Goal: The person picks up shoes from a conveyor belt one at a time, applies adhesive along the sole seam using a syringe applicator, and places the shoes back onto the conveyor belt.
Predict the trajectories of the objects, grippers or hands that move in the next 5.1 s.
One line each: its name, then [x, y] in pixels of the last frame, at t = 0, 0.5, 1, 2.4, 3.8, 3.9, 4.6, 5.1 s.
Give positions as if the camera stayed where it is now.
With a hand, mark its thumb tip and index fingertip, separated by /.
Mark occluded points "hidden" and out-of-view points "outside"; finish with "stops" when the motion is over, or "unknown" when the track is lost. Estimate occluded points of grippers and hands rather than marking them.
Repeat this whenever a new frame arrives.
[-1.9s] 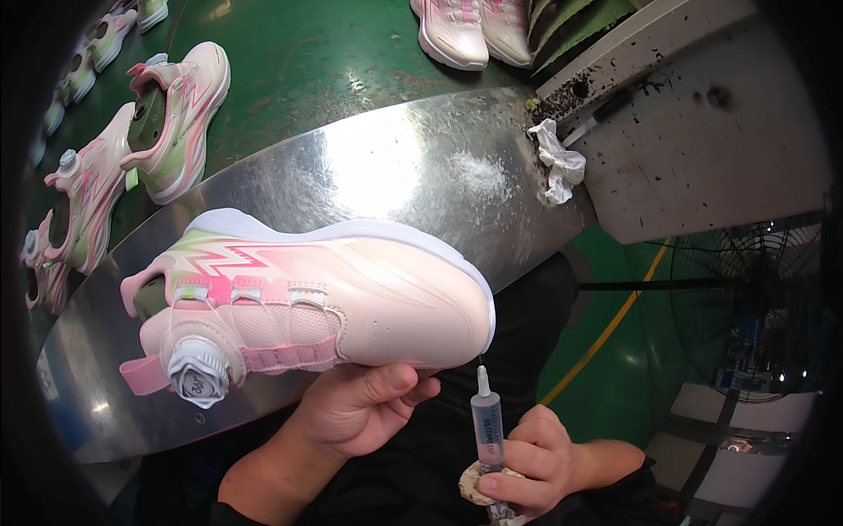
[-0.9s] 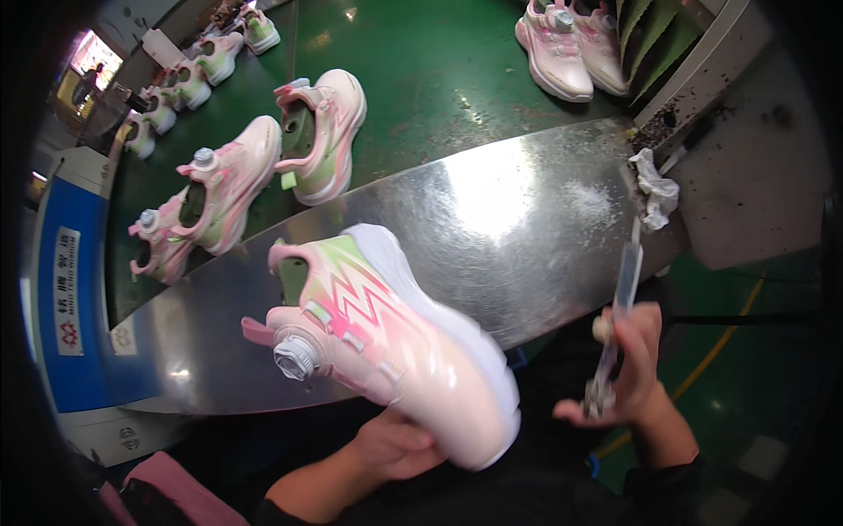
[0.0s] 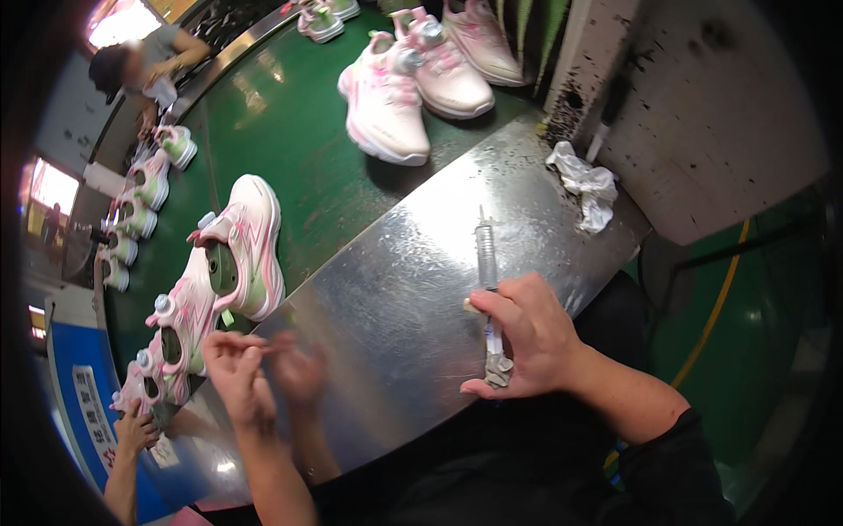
clear adhesive syringe: [489, 283] [488, 285] [496, 282] [421, 394] [434, 401] [431, 397] [465, 439] [478, 435]
pink and white sneaker: [244, 247] [268, 234] [299, 239] [301, 406] [282, 392] [282, 388] [330, 376] [323, 379]
left hand: [252, 350]/[229, 328] [268, 269]/[245, 237] [264, 276]/[252, 237] [294, 415]/[263, 332] [263, 396]/[254, 317] [257, 389]/[254, 316] [236, 346]/[251, 310] [221, 338]/[247, 309]
right hand: [471, 378]/[479, 296] [468, 379]/[477, 296] [471, 375]/[485, 292] [659, 492]/[450, 393] [642, 453]/[440, 399] [632, 444]/[442, 393] [598, 485]/[485, 445] [603, 478]/[500, 438]

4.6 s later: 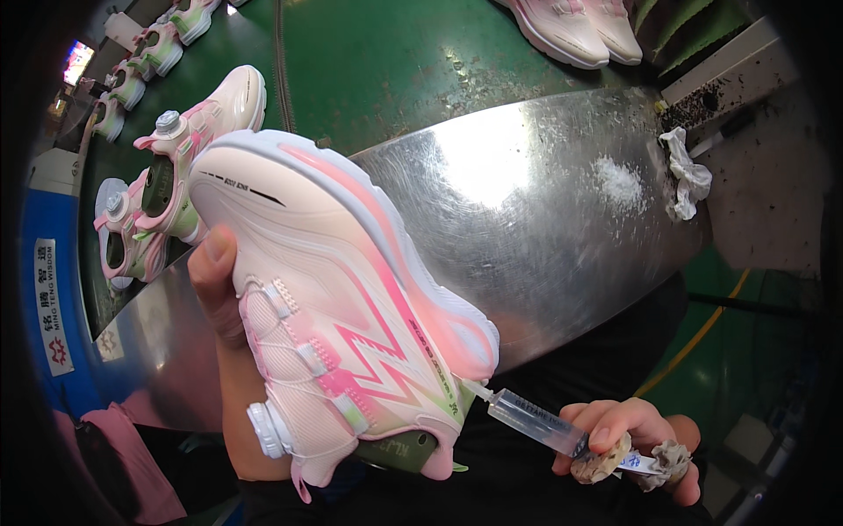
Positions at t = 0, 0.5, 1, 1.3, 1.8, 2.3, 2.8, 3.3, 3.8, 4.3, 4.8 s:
clear adhesive syringe: [556, 434] [559, 427] [524, 399] [509, 406] [500, 450] [583, 504] [631, 495] [614, 478] [592, 467] [588, 467] [617, 254]
pink and white sneaker: [345, 309] [331, 315] [322, 342] [323, 358] [354, 376] [381, 379] [422, 369] [441, 348] [432, 332] [411, 316] [356, 374]
left hand: [212, 241]/[248, 190] [192, 224]/[245, 184] [260, 411]/[224, 340] [267, 431]/[219, 373] [347, 491]/[347, 429] [446, 455]/[470, 401] [496, 436]/[513, 339] [531, 418]/[528, 297] [532, 415]/[559, 365] [518, 396]/[539, 351] [361, 496]/[349, 401]
right hand: [702, 490]/[594, 447] [686, 485]/[594, 434] [643, 481]/[542, 404] [612, 508]/[520, 415] outside/[513, 461] unknown

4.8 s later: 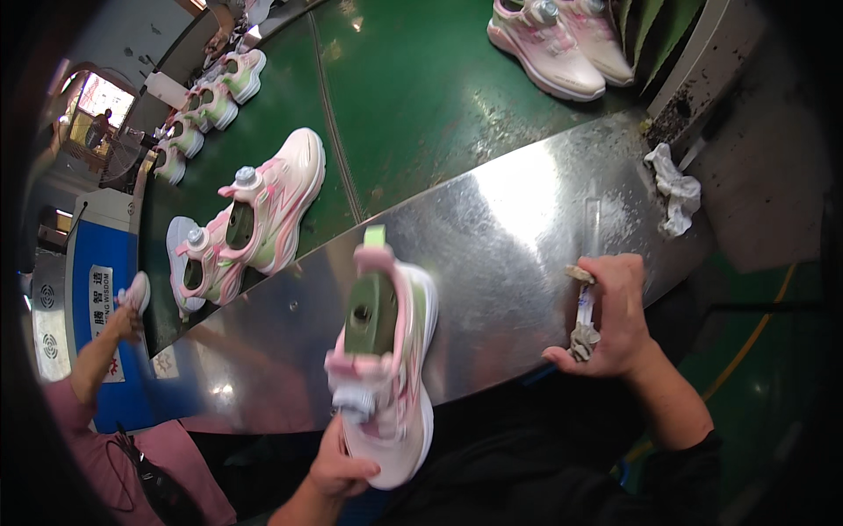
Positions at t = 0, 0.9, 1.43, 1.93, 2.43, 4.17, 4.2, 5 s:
clear adhesive syringe: [589, 270] [580, 265] [583, 261] [573, 264] [585, 272] [560, 303] [554, 301] [512, 429]
pink and white sneaker: [385, 366] [462, 53] stops
pink and white sneaker: [274, 200] [294, 184] [332, 165] [332, 165] [332, 165] hidden hidden [401, 372]
pink and white sneaker: [213, 260] [213, 260] [228, 240] [272, 191] stops
pink and white sneaker: [180, 256] [180, 256] [180, 256] [177, 270] [198, 236] hidden hidden [213, 239]
left hand: [379, 469]/[383, 398] [297, 221]/[267, 214] [220, 264]/[196, 255] [199, 297]/[164, 290] [224, 298]/[206, 271] [355, 278]/[354, 229] [351, 280]/[352, 228] [377, 393]/[350, 300]
right hand: [549, 348]/[586, 266] [544, 346]/[580, 263] [547, 338]/[586, 255] [536, 335]/[580, 255] [541, 342]/[581, 266] [527, 387]/[551, 259] [526, 394]/[542, 261] [733, 502]/[540, 444]

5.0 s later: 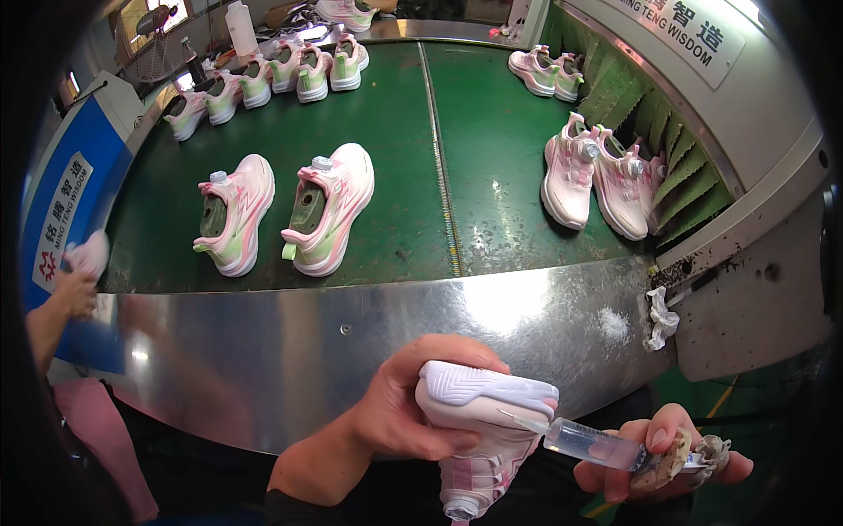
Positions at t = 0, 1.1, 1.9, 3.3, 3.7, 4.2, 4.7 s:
clear adhesive syringe: [616, 452] [594, 427] [564, 447] [552, 448] [538, 451] [530, 471] [564, 515]
pink and white sneaker: [485, 427] [467, 403] [444, 380] [386, 400] [373, 413] [420, 431] [456, 430]
left hand: [473, 445]/[487, 361] [444, 404]/[444, 308] [377, 309]/[425, 288] [294, 346]/[314, 340] [300, 449]/[274, 395] [370, 522]/[364, 468] [451, 510]/[462, 456]
right hand: [737, 456]/[659, 442] [719, 458]/[629, 415] [666, 499]/[581, 446] [630, 503]/[564, 454] [602, 520]/[546, 457] outside/[547, 474] outside/[587, 517]

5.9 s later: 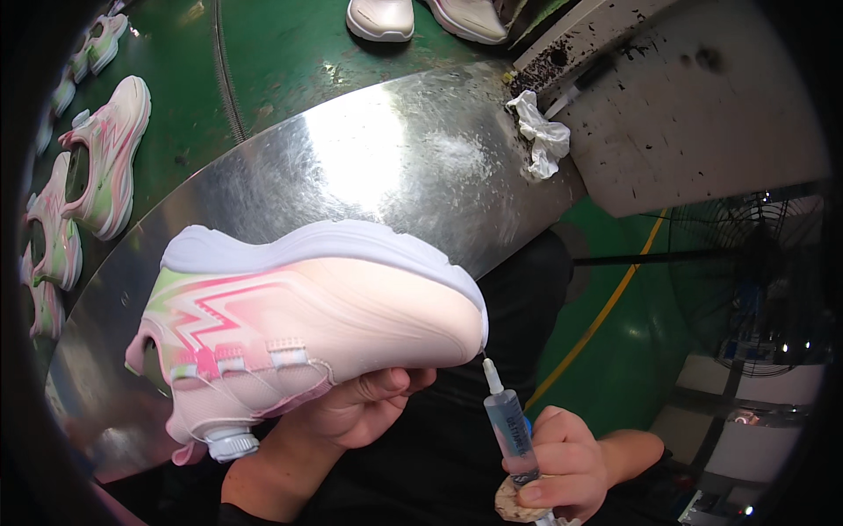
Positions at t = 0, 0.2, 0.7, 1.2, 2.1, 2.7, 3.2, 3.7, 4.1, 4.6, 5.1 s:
clear adhesive syringe: [514, 438] [500, 432] [489, 433] [562, 356] [442, 202] [445, 193] [490, 232] [494, 259] [360, 387] [316, 385] [315, 362]
pink and white sneaker: [310, 329] [305, 316] [293, 304] [285, 318] [339, 16] stops
pink and white sneaker: [108, 155] [108, 155] [108, 155] [108, 155] [108, 155] [125, 222] [187, 276] [178, 305] [143, 346] [153, 371] [151, 355]
left hand: [396, 382]/[374, 272] [390, 377]/[377, 270] [387, 377]/[418, 316] [374, 422]/[389, 381] [131, 228]/[110, 211] [114, 314]/[82, 271] [122, 200]/[131, 197] [127, 261]/[152, 171] [170, 363]/[132, 224] [202, 394]/[132, 256] [179, 376]/[140, 236]
right hand: outside/[524, 496] outside/[492, 490] [459, 514]/[473, 487] [494, 457]/[560, 399] [411, 285]/[443, 189] [407, 290]/[441, 193] [487, 318]/[495, 199] [674, 388]/[495, 216] [802, 360]/[440, 380] [797, 368]/[369, 382] [752, 427]/[377, 392]

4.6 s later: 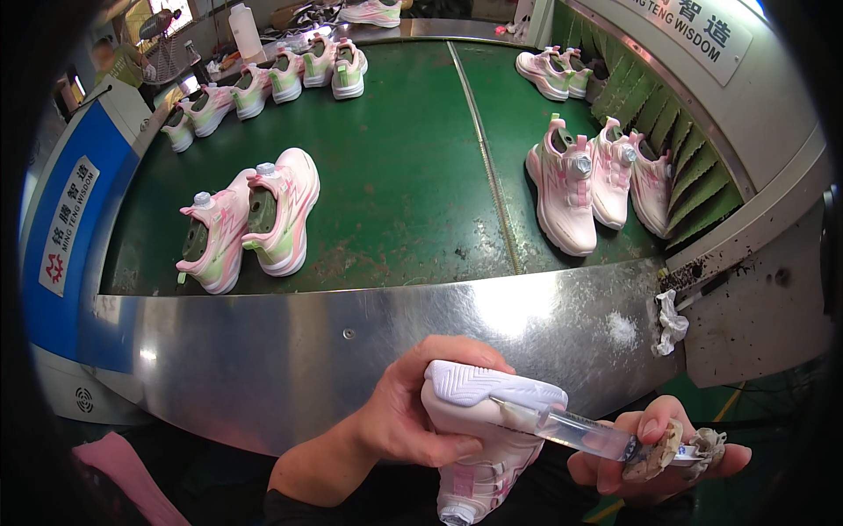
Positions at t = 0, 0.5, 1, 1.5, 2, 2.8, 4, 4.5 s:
clear adhesive syringe: [603, 442] [604, 434] [599, 418] [569, 429] [569, 469] [561, 471] [529, 475] [555, 518]
pink and white sneaker: [490, 431] [479, 421] [478, 398] [453, 383] [454, 376] [420, 394] [394, 434] [427, 432]
left hand: [472, 449]/[490, 362] [463, 435]/[472, 342] [452, 380]/[450, 293] [416, 336]/[444, 288] [388, 307]/[433, 289] [350, 297]/[378, 287] [369, 516]/[368, 466] outside/[463, 471]
right hand: [744, 444]/[653, 428] [725, 461]/[646, 434] [684, 471]/[627, 416] [664, 477]/[587, 427] [663, 509]/[591, 473] [645, 511]/[580, 476] outside/[548, 483] outside/[578, 523]

